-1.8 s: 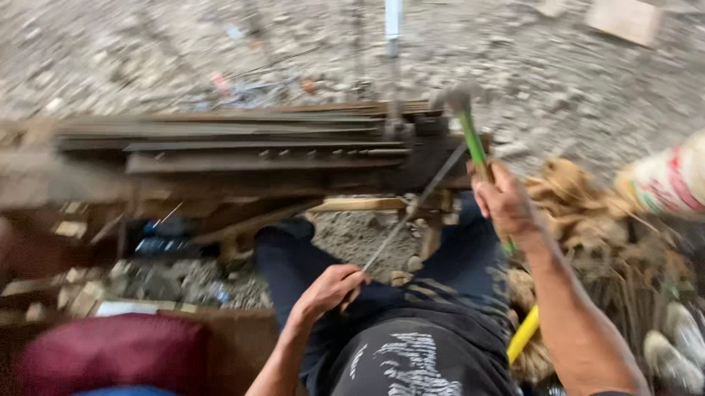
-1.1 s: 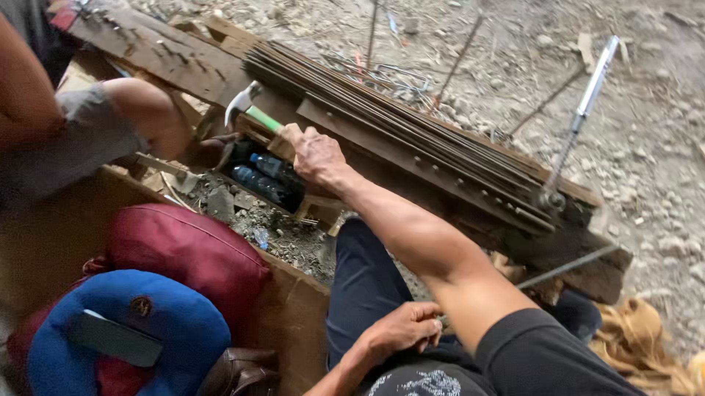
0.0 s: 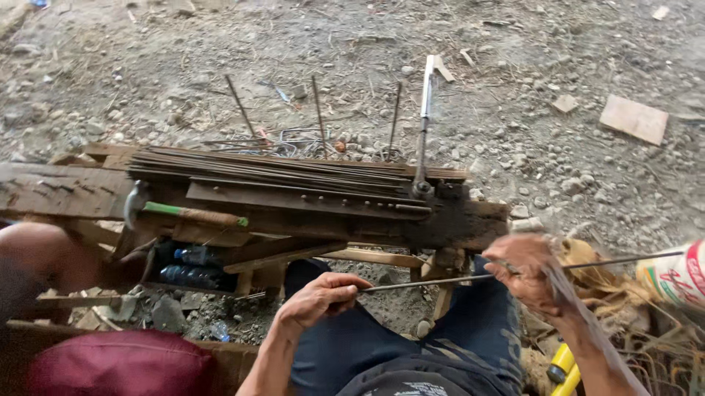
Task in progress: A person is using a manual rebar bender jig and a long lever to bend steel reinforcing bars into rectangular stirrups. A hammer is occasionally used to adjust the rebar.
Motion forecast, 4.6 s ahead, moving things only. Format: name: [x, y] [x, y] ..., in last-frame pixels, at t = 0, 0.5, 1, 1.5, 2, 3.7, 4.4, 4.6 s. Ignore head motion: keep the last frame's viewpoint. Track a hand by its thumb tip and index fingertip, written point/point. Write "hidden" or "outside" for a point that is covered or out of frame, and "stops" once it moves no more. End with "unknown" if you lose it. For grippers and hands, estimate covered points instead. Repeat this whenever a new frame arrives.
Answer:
thin steel rebar with hooked end: [485, 276] [478, 228] [458, 206] [459, 206] [461, 207] [437, 209] [446, 249] [448, 246]
long steel bender lever with chrome handle: [424, 121] [424, 121] [424, 121] [424, 121] [424, 121] [532, 183] [556, 247] [558, 242]
left hand: [354, 288]/[368, 288] [324, 226]/[329, 214] [329, 203]/[333, 191] [336, 211]/[338, 196] [337, 212]/[338, 196] [335, 212]/[338, 198] outside [496, 389]/outside
right hand: [484, 267]/[482, 253] [488, 233]/[490, 230] [463, 209]/[463, 206] [465, 209]/[466, 206] [440, 168]/[432, 161] [538, 192]/[531, 181] [543, 253]/[566, 258] [547, 247]/[567, 257]

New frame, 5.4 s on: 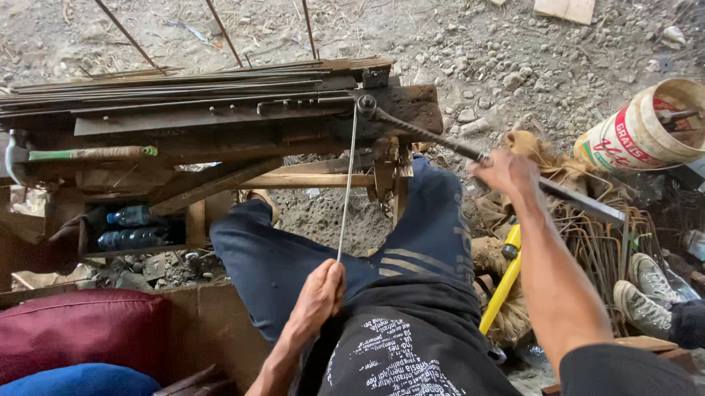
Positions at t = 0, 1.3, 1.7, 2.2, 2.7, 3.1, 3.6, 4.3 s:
thin steel rebar with hooked end: [354, 137] [362, 136] [358, 121] [325, 104] [317, 123] [318, 108] [370, 49] [369, 32]
long steel bender lever with chrome handle: [490, 163] [493, 141] [494, 131] outside stops
left hand: [343, 265]/[342, 284] [393, 278]/[388, 291] [377, 210]/[388, 214] [401, 229]/[396, 236] [382, 233]/[383, 228] [262, 34]/[253, 3] [306, 31]/[309, 52] [297, 22]/[306, 51]
right hand: [468, 168]/[490, 176] [472, 149]/[496, 153] [473, 139]/[499, 147] [410, 123]/[402, 120] [345, 171]/[331, 168] [365, 170]/[348, 170] [458, 65]/[440, 62] [450, 30]/[467, 49]

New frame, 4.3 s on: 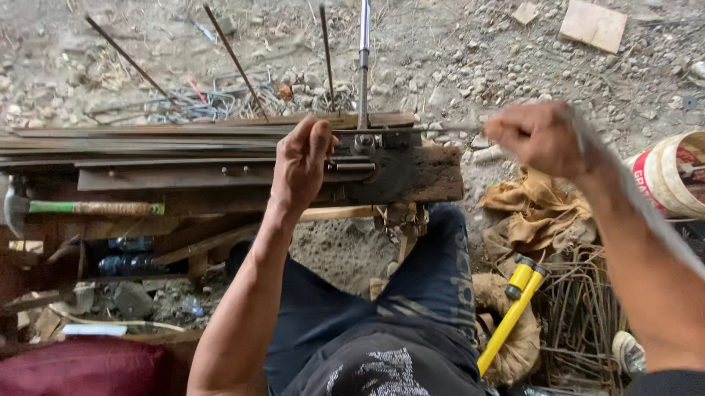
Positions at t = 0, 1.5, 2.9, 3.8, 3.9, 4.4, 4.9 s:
thin steel rebar with hooked end: [402, 130] [383, 166] [363, 163] stops
long steel bender lever with chrome handle: [363, 59] [363, 59] [359, 63] [475, 102] [475, 103] [493, 126] [512, 194]
left hand: [326, 129]/[331, 149] [333, 224]/[332, 198] [329, 228]/[319, 199] [331, 248]/[319, 205] [328, 252]/[319, 208] stops
right hand: [489, 130]/[504, 148] [459, 172]/[482, 184] [376, 104]/[352, 93] [480, 101]/[473, 105] [482, 108]/[481, 106] [494, 121]/[486, 122] [507, 195]/[516, 202]

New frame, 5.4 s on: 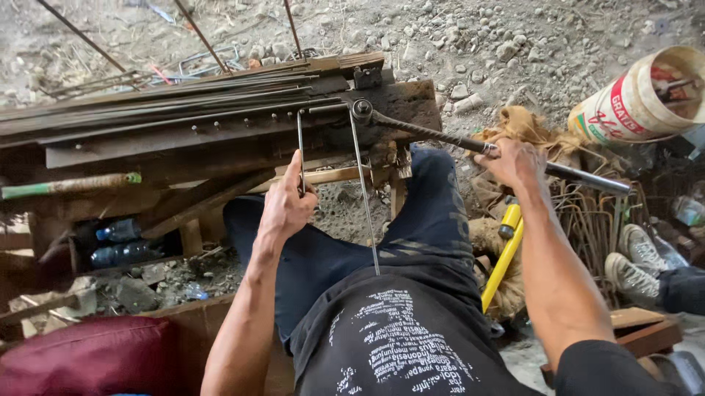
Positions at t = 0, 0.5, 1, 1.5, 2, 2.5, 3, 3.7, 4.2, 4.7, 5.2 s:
thin steel rebar with hooked end: [342, 106] [341, 102] [337, 109] [335, 97] [335, 95] [339, 182] [342, 160] [300, 130] [304, 132] [307, 137] [300, 141]
long steel bender lever with chrome handle: [492, 151] [490, 160] [326, 5] [326, 5] [326, 5] [326, 5] [326, 5] [326, 5] [326, 5] [326, 5] [373, 16]
left hand: [309, 199]/[301, 153] [311, 193]/[299, 153] [310, 189]/[301, 164] [295, 131]/[303, 121] [306, 126]/[310, 129] [263, 166]/[275, 154] [269, 185]/[281, 169] [237, 152]/[230, 131] [253, 153]/[241, 129] [252, 158]/[241, 130] [252, 162]/[243, 133]
right hand: [477, 163]/[493, 165] [474, 172]/[492, 168] [424, 178]/[424, 154] [372, 153]/[366, 144] [368, 115]/[372, 121] [465, 117]/[437, 123] [454, 114]/[436, 119] [382, 93]/[371, 99] [393, 103]/[393, 123] [357, 52]/[317, 21] [369, 40]/[362, 40]

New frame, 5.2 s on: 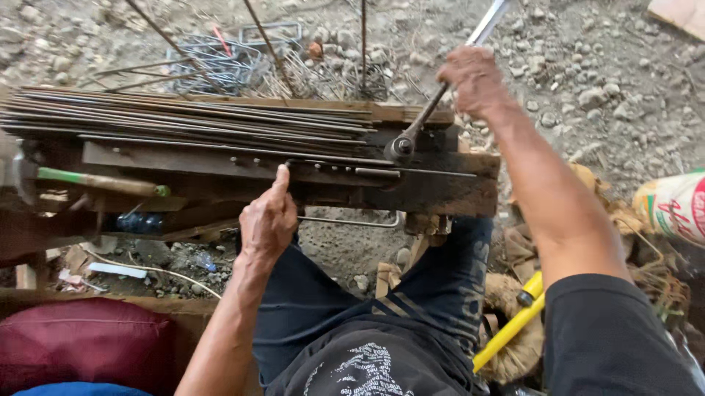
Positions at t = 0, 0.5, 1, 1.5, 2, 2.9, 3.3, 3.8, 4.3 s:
long steel bender lever with chrome handle: [460, 64] [537, 103] [539, 106] [557, 192] [548, 257] [551, 248] [542, 274] [549, 260] [557, 233]
left hand: [287, 199]/[284, 166] [295, 197]/[286, 167] [402, 224]/[391, 230] [404, 232]/[390, 233] [399, 227]/[388, 234] [395, 235]/[394, 227] [391, 231]/[392, 228] [322, 236]/[322, 207] [305, 166]/[300, 189]
right hand: [448, 86]/[439, 84] [547, 102]/[538, 100] [547, 118]/[548, 111] [566, 199]/[567, 203] [540, 262]/[549, 263] [555, 254]/[553, 259] [534, 272]/[545, 282] [540, 262]/[549, 267] [541, 239]/[558, 243]

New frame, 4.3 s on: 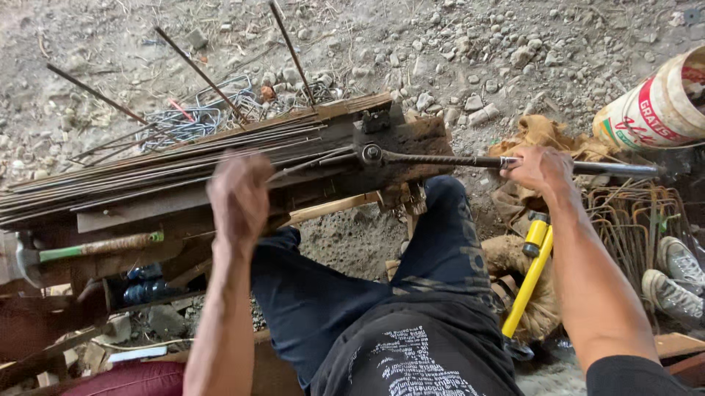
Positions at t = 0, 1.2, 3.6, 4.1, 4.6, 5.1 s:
thin steel rebar with hooked end: [297, 168] [342, 206] stops
long steel bender lever with chrome handle: [509, 163] [509, 152] [447, 70] [453, 73] [483, 104] [505, 222]
left hand: [266, 163]/[269, 185] [383, 246]/[357, 212] [385, 243]/[368, 207] stops
right hand: [500, 175]/[516, 174] [510, 156]/[515, 152] [474, 33]/[455, 51] [462, 53]/[463, 61] [491, 104]/[497, 107] [493, 220]/[516, 230]

